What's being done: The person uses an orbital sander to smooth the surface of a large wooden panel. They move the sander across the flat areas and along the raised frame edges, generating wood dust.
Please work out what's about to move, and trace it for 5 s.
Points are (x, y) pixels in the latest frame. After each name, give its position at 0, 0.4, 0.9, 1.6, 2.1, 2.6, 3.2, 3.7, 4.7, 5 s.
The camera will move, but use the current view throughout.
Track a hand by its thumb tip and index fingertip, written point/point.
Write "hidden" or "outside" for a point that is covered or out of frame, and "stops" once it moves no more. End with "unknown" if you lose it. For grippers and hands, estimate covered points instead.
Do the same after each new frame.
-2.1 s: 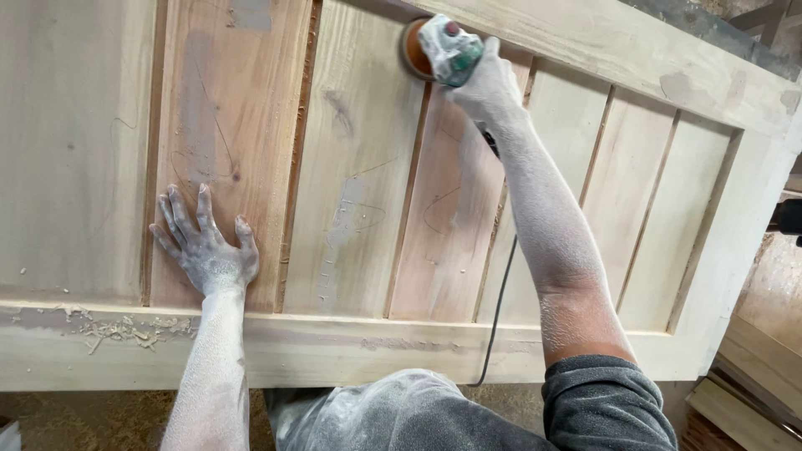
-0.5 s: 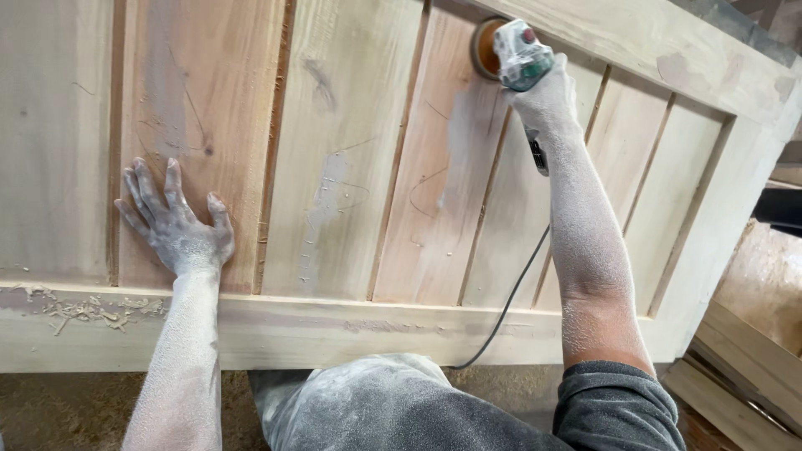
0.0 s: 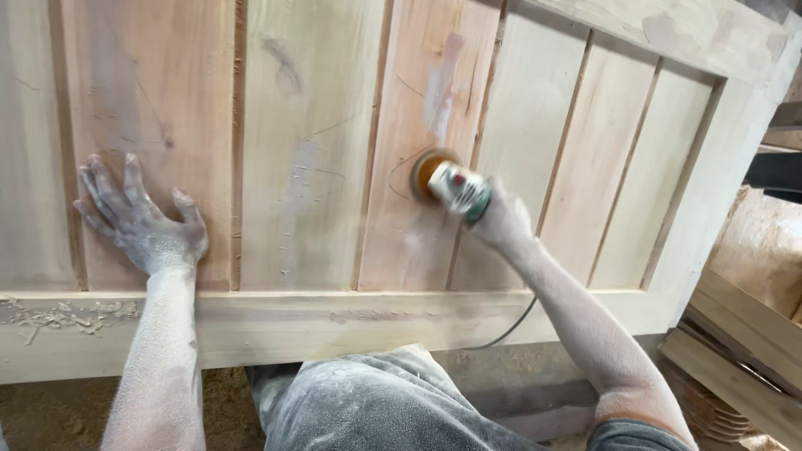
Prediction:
green corded sander with orange disc: (464, 194) (476, 125) (475, 104) (444, 77) (446, 24) (460, 42) (468, 34) (437, 20) (434, 165) (456, 67)
right hand: (461, 216)/(486, 187) (472, 152)/(501, 119) (462, 122)/(495, 94) (443, 109)/(470, 72) (441, 56)/(468, 26) (449, 72)/(474, 42) (452, 67)/(483, 36) (427, 58)/(458, 23) (428, 187)/(455, 160) (441, 91)/(469, 66)

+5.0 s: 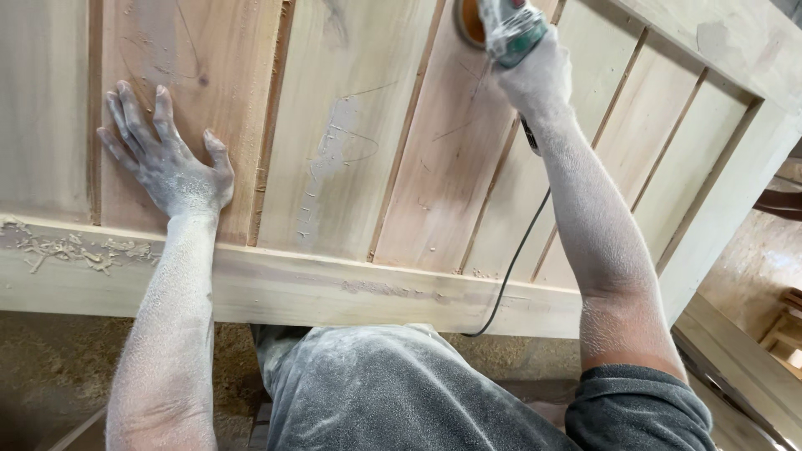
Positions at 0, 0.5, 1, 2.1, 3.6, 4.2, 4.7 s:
green corded sander with orange disc: (514, 34) (445, 233) (469, 124) (491, 134) (480, 221) (495, 205) (534, 141)
right hand: (494, 58)/(527, 34) (447, 245)/(462, 222) (461, 146)/(489, 124) (476, 154)/(509, 130) (470, 241)/(499, 226) (488, 221)/(516, 205) (515, 163)/(551, 140)

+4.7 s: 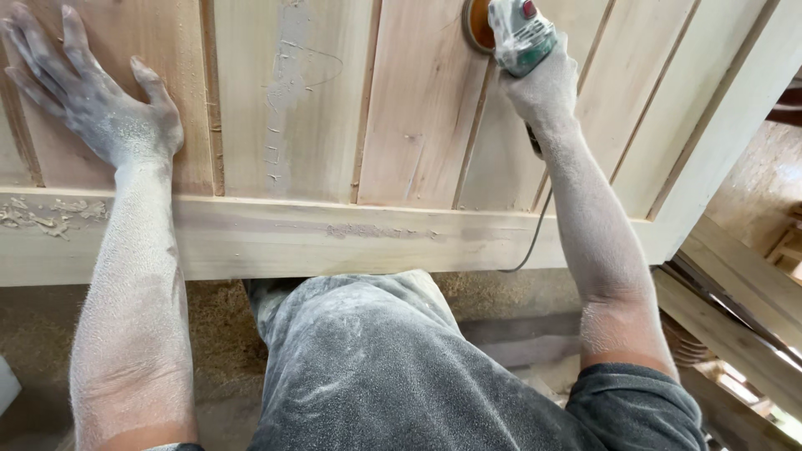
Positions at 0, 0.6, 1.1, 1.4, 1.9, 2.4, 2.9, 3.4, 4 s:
green corded sander with orange disc: (523, 44) (490, 157) (475, 116) (451, 145) (512, 2) (481, 22) (464, 40) outside outside
left hand: (132, 78)/(72, 20) (136, 80)/(69, 25) (130, 74)/(61, 15) (130, 75)/(70, 12) (127, 66)/(64, 13) stops
right hand: (502, 73)/(542, 40) (490, 177)/(513, 154) (469, 139)/(497, 115) (454, 167)/(476, 139) (497, 37)/(532, 2) (467, 47)/(482, 12) (462, 77)/(494, 38) outside outside

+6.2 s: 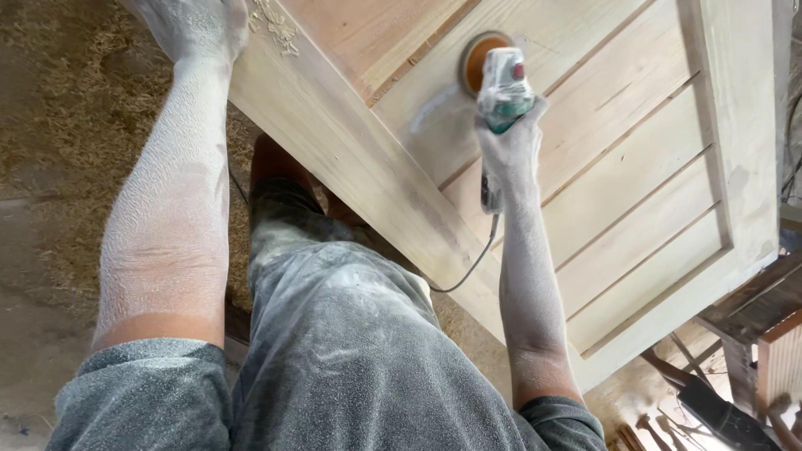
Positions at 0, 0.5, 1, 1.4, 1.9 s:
green corded sander with orange disc: (504, 100) (470, 126) (541, 85) (506, 93) (556, 70)
right hand: (478, 120)/(523, 101) (453, 150)/(494, 115) (510, 101)/(557, 83) (484, 119)/(527, 96) (526, 92)/(571, 76)

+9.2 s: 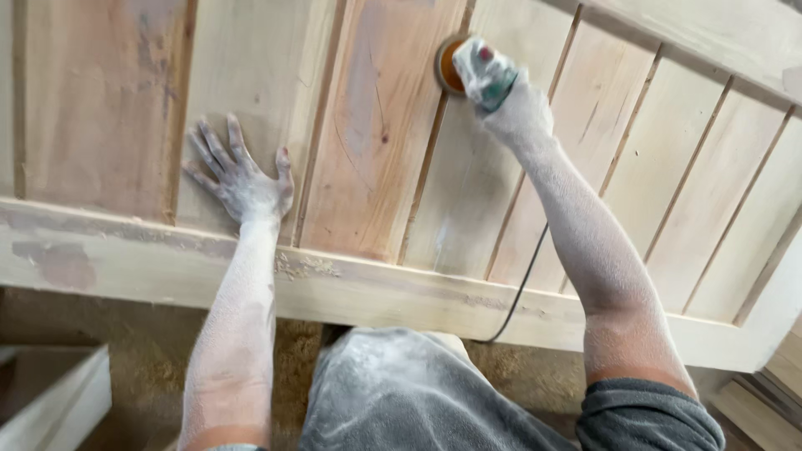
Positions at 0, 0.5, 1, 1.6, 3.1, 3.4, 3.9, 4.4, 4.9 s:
green corded sander with orange disc: (487, 80) (512, 22) (463, 158) (498, 0) (544, 21) (579, 42) (509, 7) (611, 54) (544, 168)
left hand: (285, 144)/(225, 111) (281, 148)/(230, 115) (274, 145)/(227, 113) (273, 149)/(229, 115) (267, 147)/(227, 113) (266, 148)/(225, 115) (268, 147)/(227, 115) (267, 148)/(226, 115) (270, 142)/(227, 113)
right hand: (479, 108)/(514, 75) (496, 45)/(533, 16) (466, 172)/(494, 130) (483, 37)/(520, 1) (527, 51)/(562, 19) (552, 64)/(583, 35) (502, 40)/(533, 4) (578, 77)/(601, 54) (529, 185)/(556, 163)

